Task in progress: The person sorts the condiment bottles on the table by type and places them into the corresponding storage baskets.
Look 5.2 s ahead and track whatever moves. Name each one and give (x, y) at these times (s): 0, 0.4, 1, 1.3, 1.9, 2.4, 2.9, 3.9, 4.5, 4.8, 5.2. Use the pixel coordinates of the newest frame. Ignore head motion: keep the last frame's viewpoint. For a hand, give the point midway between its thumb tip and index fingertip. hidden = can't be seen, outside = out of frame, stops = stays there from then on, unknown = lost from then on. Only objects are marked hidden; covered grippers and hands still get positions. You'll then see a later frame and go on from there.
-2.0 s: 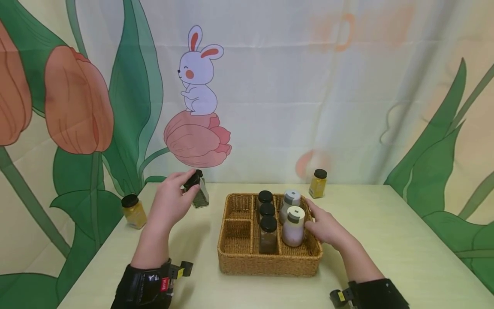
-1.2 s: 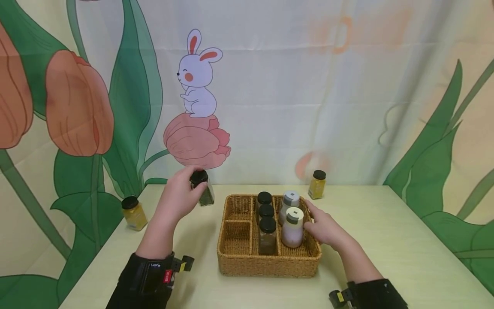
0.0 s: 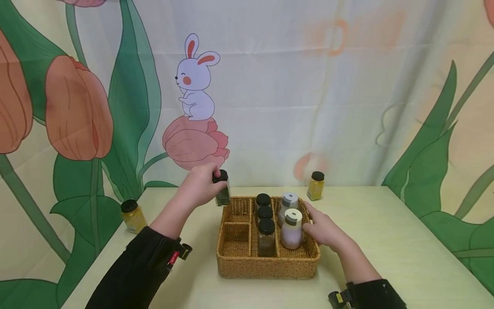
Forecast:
green spice jar with black lid: (222, 188) (229, 187) (234, 193) (235, 195) (238, 199) (240, 205) stops
left hand: (222, 181) (230, 180) (234, 186) (235, 187) (238, 193) (238, 198) (238, 201) (237, 200) (239, 192) (235, 186) (229, 179)

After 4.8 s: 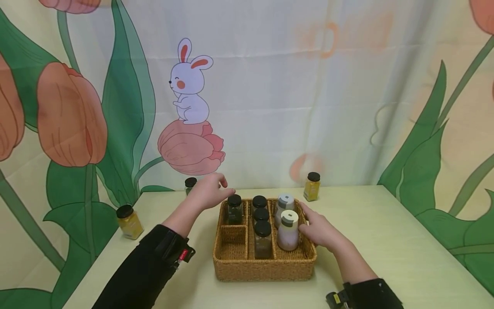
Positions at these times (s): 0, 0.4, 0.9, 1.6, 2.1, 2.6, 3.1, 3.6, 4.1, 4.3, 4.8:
green spice jar with black lid: (191, 186) (191, 186) (191, 186) (191, 186) (191, 186) (191, 186) (191, 186) (195, 190) (197, 192) (196, 194) (194, 197)
left hand: (231, 189) (225, 182) (218, 180) (208, 174) (205, 177) (204, 177) (201, 180) (199, 184) (195, 185) stops

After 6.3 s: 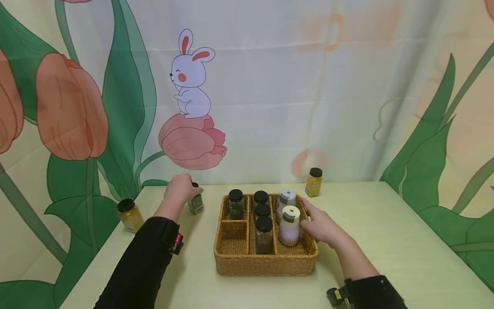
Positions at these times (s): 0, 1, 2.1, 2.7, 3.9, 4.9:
green spice jar with black lid: (195, 198) (192, 199) (196, 192) (199, 189) (215, 187) (227, 192)
left hand: (198, 188) (199, 189) (202, 183) (204, 180) (220, 178) (231, 182)

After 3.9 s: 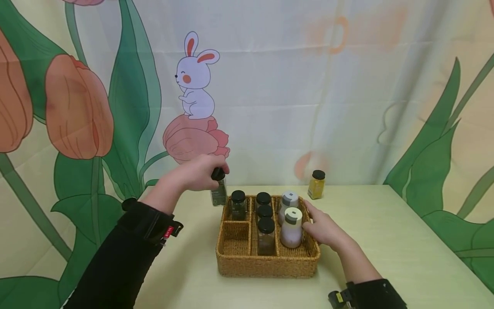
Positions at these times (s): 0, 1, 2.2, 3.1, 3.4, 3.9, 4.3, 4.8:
green spice jar with black lid: (218, 187) (230, 192) (235, 203) (238, 209) (239, 210) stops
left hand: (223, 179) (234, 183) (240, 195) (241, 206) (240, 207) (241, 211) (242, 211) (246, 208)

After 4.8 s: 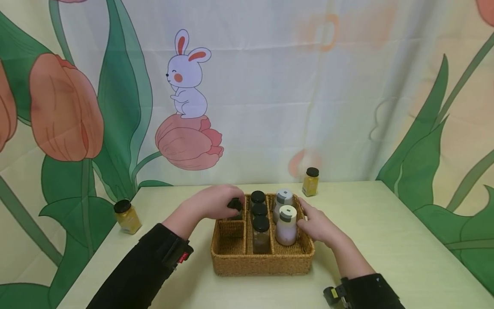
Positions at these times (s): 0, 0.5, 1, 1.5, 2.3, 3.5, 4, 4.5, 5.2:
left hand: (240, 207) (238, 196) (226, 182) (207, 179) (173, 186) (140, 205) (137, 205) (133, 203) (133, 203)

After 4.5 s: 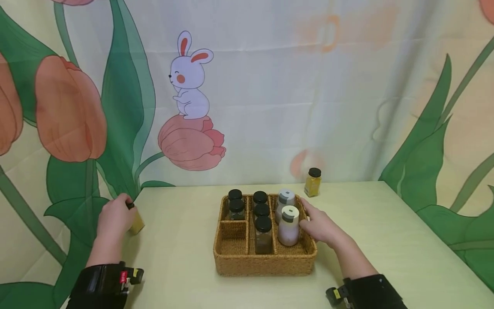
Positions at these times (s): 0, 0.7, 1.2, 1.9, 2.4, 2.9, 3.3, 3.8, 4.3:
yellow spice jar with black lid: (135, 219) (134, 219) (140, 213) (161, 199) (174, 193) (183, 190) (193, 192) (208, 198) (221, 207)
left hand: (136, 203) (136, 203) (142, 195) (164, 185) (179, 180) (189, 177) (200, 178) (214, 184) (228, 194)

